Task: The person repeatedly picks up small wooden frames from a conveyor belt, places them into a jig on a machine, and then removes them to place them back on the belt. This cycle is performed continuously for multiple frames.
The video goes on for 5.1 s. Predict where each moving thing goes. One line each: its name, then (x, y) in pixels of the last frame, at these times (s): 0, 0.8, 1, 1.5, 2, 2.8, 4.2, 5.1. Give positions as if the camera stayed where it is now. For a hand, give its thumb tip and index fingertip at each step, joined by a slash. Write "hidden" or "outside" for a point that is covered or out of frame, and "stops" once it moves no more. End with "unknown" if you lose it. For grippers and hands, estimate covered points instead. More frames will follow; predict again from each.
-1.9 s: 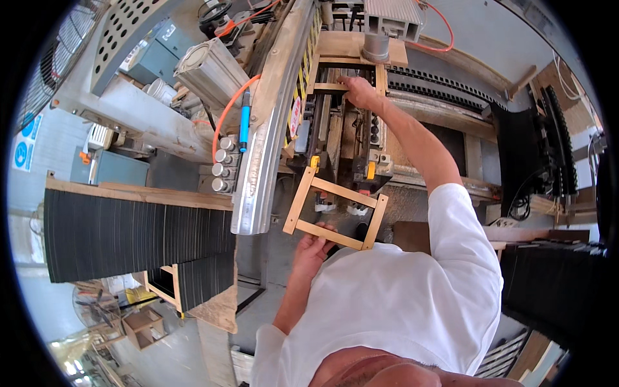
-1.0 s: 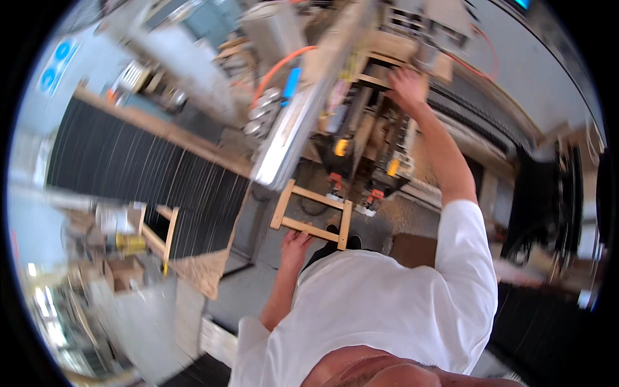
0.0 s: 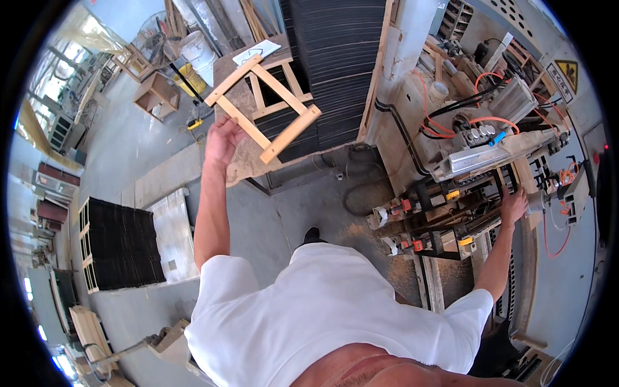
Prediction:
small wooden frame: (263, 108) (274, 84) (272, 85) (278, 87) stops
small wooden frame: (510, 184) (512, 197) (512, 197) (512, 197) (512, 197) (508, 193) (470, 223) (419, 230)
small wooden frame: hidden (401, 369) (401, 369) (410, 379) (412, 381) (492, 340) (517, 197) (512, 192)
left hand: (235, 119)/(242, 114) (291, 107)/(288, 89) (295, 110)/(295, 92) (310, 122)/(310, 111) (413, 240)/(419, 234) (499, 184)/(492, 189) (442, 222)/(447, 217) (385, 231)/(392, 227)
right hand: (506, 187)/(520, 184) (428, 226)/(436, 224) (416, 238)/(424, 236) (417, 350)/(426, 354) (399, 374)/(406, 376) (454, 348)/(463, 348) (498, 206)/(502, 197) (498, 199)/(506, 191)

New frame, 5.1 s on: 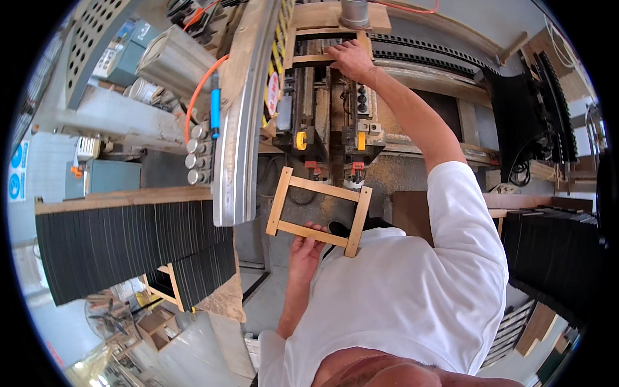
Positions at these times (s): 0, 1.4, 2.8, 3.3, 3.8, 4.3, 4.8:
small wooden frame: (319, 211) (238, 281) (159, 286) stops
small wooden frame: (327, 48) (322, 46) (325, 46) (325, 46) (325, 46) (330, 48) (326, 78)
small wooden frame: hidden hidden (480, 240) (496, 230) (485, 214) (472, 160) (346, 70)
left hand: (311, 237)/(311, 224) (242, 299)/(238, 290) (276, 263)/(277, 256) (331, 222)/(330, 214) (319, 122)/(323, 121) (314, 57)/(320, 63) (327, 98)/(328, 90)
right hand: (334, 64)/(328, 51) (334, 59)/(330, 44) (471, 231)/(483, 226) (482, 242)/(491, 234) (486, 221)/(486, 207) (467, 188)/(471, 172) (359, 97)/(349, 86)

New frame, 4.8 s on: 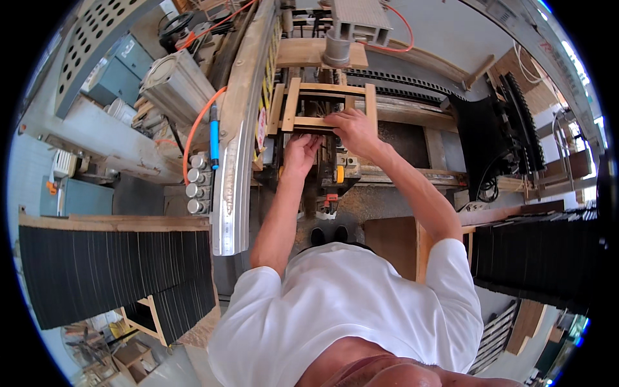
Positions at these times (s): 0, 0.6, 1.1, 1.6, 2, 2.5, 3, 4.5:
small wooden frame: (308, 114) (311, 143) (311, 216) (290, 247) (280, 248) (260, 263) (176, 333) (139, 315)
small wooden frame: (329, 107) (311, 84) (304, 84) (306, 83) (303, 83) (302, 79) (301, 76) (305, 85)
left hand: (307, 133)/(308, 125) (305, 163)/(304, 154) (304, 243)/(301, 231) (286, 271)/(283, 260) (279, 268)/(274, 257) (258, 283)/(254, 273) (183, 357)/(178, 349) (150, 304)/(133, 299)
right hand: (339, 132)/(330, 122) (322, 105)/(310, 94) (310, 103)/(300, 92) (308, 101)/(299, 84) (308, 101)/(300, 85) (311, 98)/(301, 82) (310, 93)/(304, 75) (443, 259)/(452, 250)

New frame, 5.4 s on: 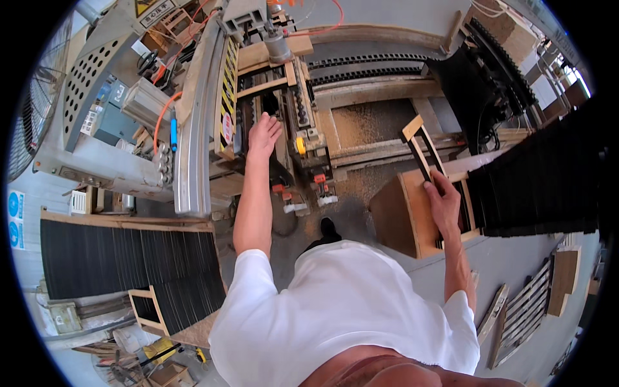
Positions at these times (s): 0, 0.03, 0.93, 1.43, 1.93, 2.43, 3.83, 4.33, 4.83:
small wooden frame: (263, 79) (263, 79) (271, 103) (271, 122) (269, 195) (252, 226) (255, 228) (191, 302) (151, 302)
small wooden frame: (427, 160) (426, 159) (280, 91) (272, 79) (264, 80) stops
left hand: (266, 114)/(271, 117) (264, 108)/(270, 113) (277, 119)/(278, 113) (273, 137)/(272, 132) (271, 222)/(269, 213) (254, 249)/(252, 241) (258, 243)/(256, 238) (195, 328)/(193, 320) (150, 324)/(153, 321)
right hand: (430, 186)/(433, 175) (428, 184)/(431, 173) (295, 108)/(289, 100) (283, 95)/(276, 88) (271, 95)/(265, 86) (273, 93)/(266, 85) (270, 95)/(262, 85) (271, 88)/(266, 74) (267, 138)/(266, 132)

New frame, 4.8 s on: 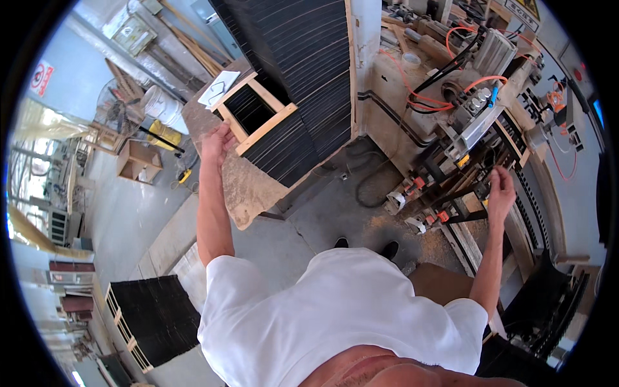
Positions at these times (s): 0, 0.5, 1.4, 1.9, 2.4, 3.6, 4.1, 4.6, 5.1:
small wooden frame: (512, 137) (512, 137) (512, 137) (512, 137) (507, 135) (488, 167) (455, 193) (420, 192) (418, 196)
small wooden frame: hidden (471, 337) (476, 338) (505, 330) (525, 278) (517, 137) (513, 135) stops
left hand: (224, 121)/(229, 122) (278, 131)/(268, 115) (371, 144)/(368, 131) (480, 170)/(477, 168) (499, 129)/(492, 137) (469, 170)/(472, 166) (429, 199)/(431, 192) (396, 200)/(400, 195) (402, 203)/(402, 197)
right hand: (495, 172)/(496, 167) (472, 239)/(474, 235) (456, 334)/(463, 336) (487, 335)/(494, 335) (500, 298)/(508, 293) (506, 153)/(508, 144) (500, 147)/(503, 138) (501, 146)/(505, 133) (500, 145)/(504, 133)

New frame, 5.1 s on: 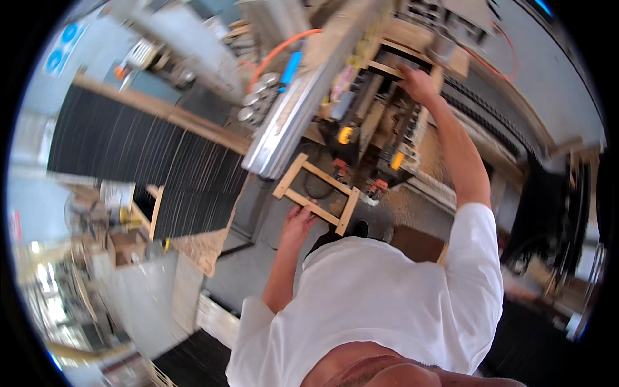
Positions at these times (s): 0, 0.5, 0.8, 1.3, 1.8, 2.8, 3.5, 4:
small wooden frame: (317, 193) (302, 202) (224, 226) (143, 207) stops
small wooden frame: hidden hidden hidden hidden hidden (456, 302) (477, 292) (491, 209)
left hand: (307, 207)/(309, 198) (290, 209)/(290, 200) (214, 243)/(213, 233) (132, 224)/(135, 220) (150, 206)/(139, 199) (288, 208)/(287, 198) (388, 104)/(387, 102) (395, 67)/(397, 73)
right hand: (401, 84)/(400, 67) (404, 80)/(400, 63) (406, 78)/(405, 62) (387, 92)/(389, 83) (376, 169)/(379, 163) (453, 305)/(462, 306) (460, 300)/(468, 298) (470, 241)/(478, 236)

